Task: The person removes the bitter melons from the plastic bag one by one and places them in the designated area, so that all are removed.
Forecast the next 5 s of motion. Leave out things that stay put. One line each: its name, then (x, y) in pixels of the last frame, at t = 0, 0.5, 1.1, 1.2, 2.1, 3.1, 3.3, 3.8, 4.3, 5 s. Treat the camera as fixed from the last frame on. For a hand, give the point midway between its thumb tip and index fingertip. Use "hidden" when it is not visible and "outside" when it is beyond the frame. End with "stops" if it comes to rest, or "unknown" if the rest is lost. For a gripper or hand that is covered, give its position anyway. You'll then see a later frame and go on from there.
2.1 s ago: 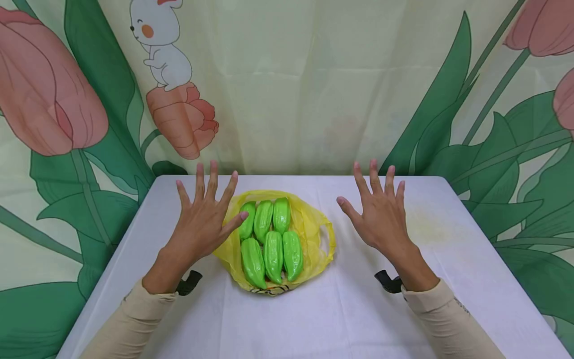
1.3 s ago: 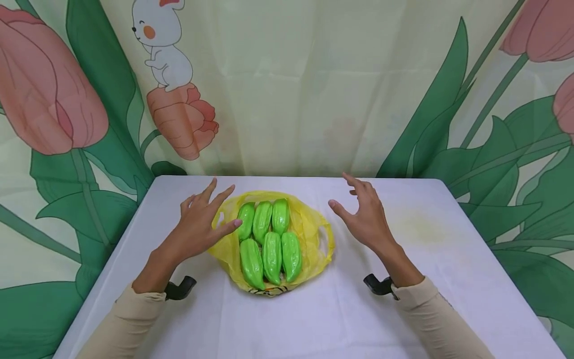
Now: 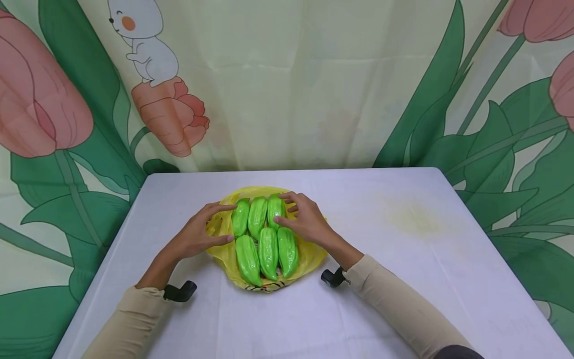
green bitter melon: (275, 210) (275, 210) (277, 208) (278, 208) (285, 202) (321, 194) (325, 197) (331, 203) stops
right hand: (279, 209) (275, 207) (276, 206) (277, 206) (288, 202) (324, 193) (329, 195) (336, 199) (336, 199) (339, 194)

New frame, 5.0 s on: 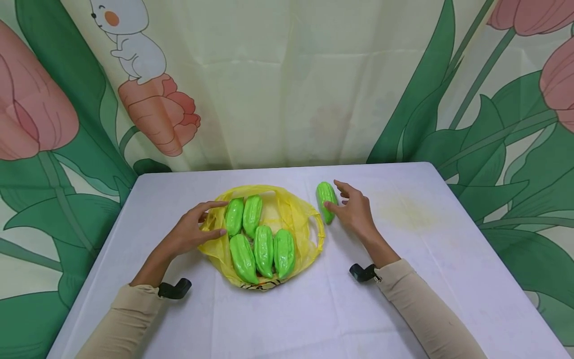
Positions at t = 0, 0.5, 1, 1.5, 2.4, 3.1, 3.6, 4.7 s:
green bitter melon: (252, 213) (252, 213) (252, 213) (252, 213) (254, 212) (255, 209) (260, 205) (288, 203)
right hand: (333, 192) (312, 186) (284, 195) (263, 206) (253, 211) (258, 207) (264, 202) (295, 205)

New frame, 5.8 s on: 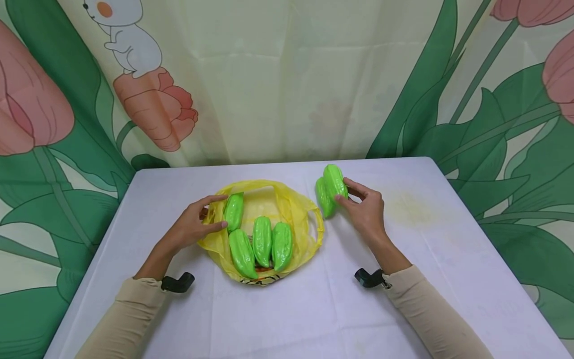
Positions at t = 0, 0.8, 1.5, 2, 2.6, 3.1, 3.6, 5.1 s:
green bitter melon: (335, 184) (343, 191) stops
green bitter melon: (282, 245) (282, 245) (282, 245) (282, 245) (282, 245) (282, 245) (282, 245) (287, 235)
right hand: (343, 187) (351, 192) (352, 195) (351, 191) (325, 202) (306, 222) (289, 237) (288, 230)

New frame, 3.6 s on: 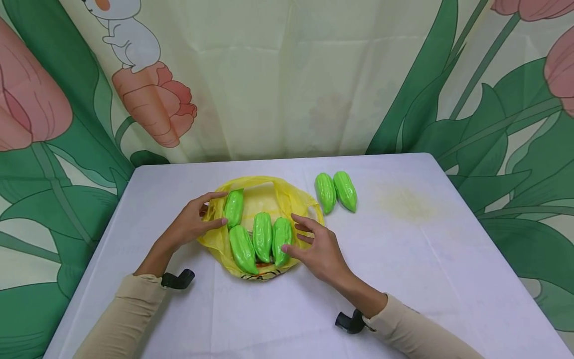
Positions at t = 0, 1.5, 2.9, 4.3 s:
green bitter melon: (282, 240) (287, 229) (334, 190) (365, 186)
right hand: (289, 233) (288, 226) (338, 187) (371, 181)

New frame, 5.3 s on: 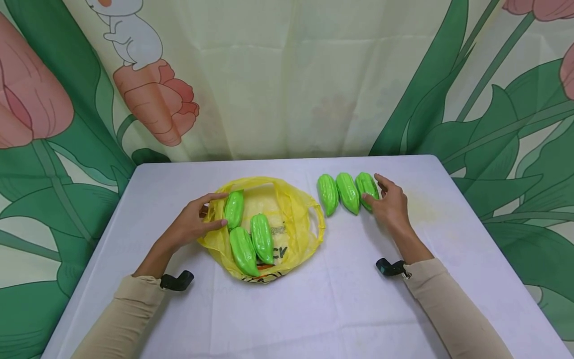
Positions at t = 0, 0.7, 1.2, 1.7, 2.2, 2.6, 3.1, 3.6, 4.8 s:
green bitter melon: (262, 238) (262, 238) (262, 238) (262, 238) (262, 238) (261, 237) (261, 237) (265, 230) (295, 205)
right hand: (374, 184) (345, 188) (315, 201) (290, 215) (270, 227) (263, 233) (261, 236) (266, 230) (299, 204)

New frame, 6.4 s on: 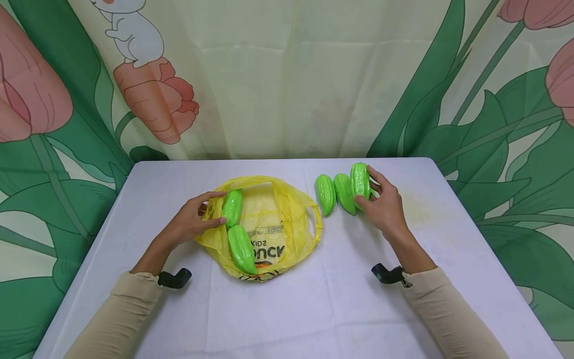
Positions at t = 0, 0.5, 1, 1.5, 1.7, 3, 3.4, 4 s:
green bitter melon: (360, 184) (376, 181) (384, 183) (384, 187) stops
right hand: (367, 180) (383, 177) (391, 178) (392, 182) (390, 183) (352, 182) (319, 196) (283, 216)

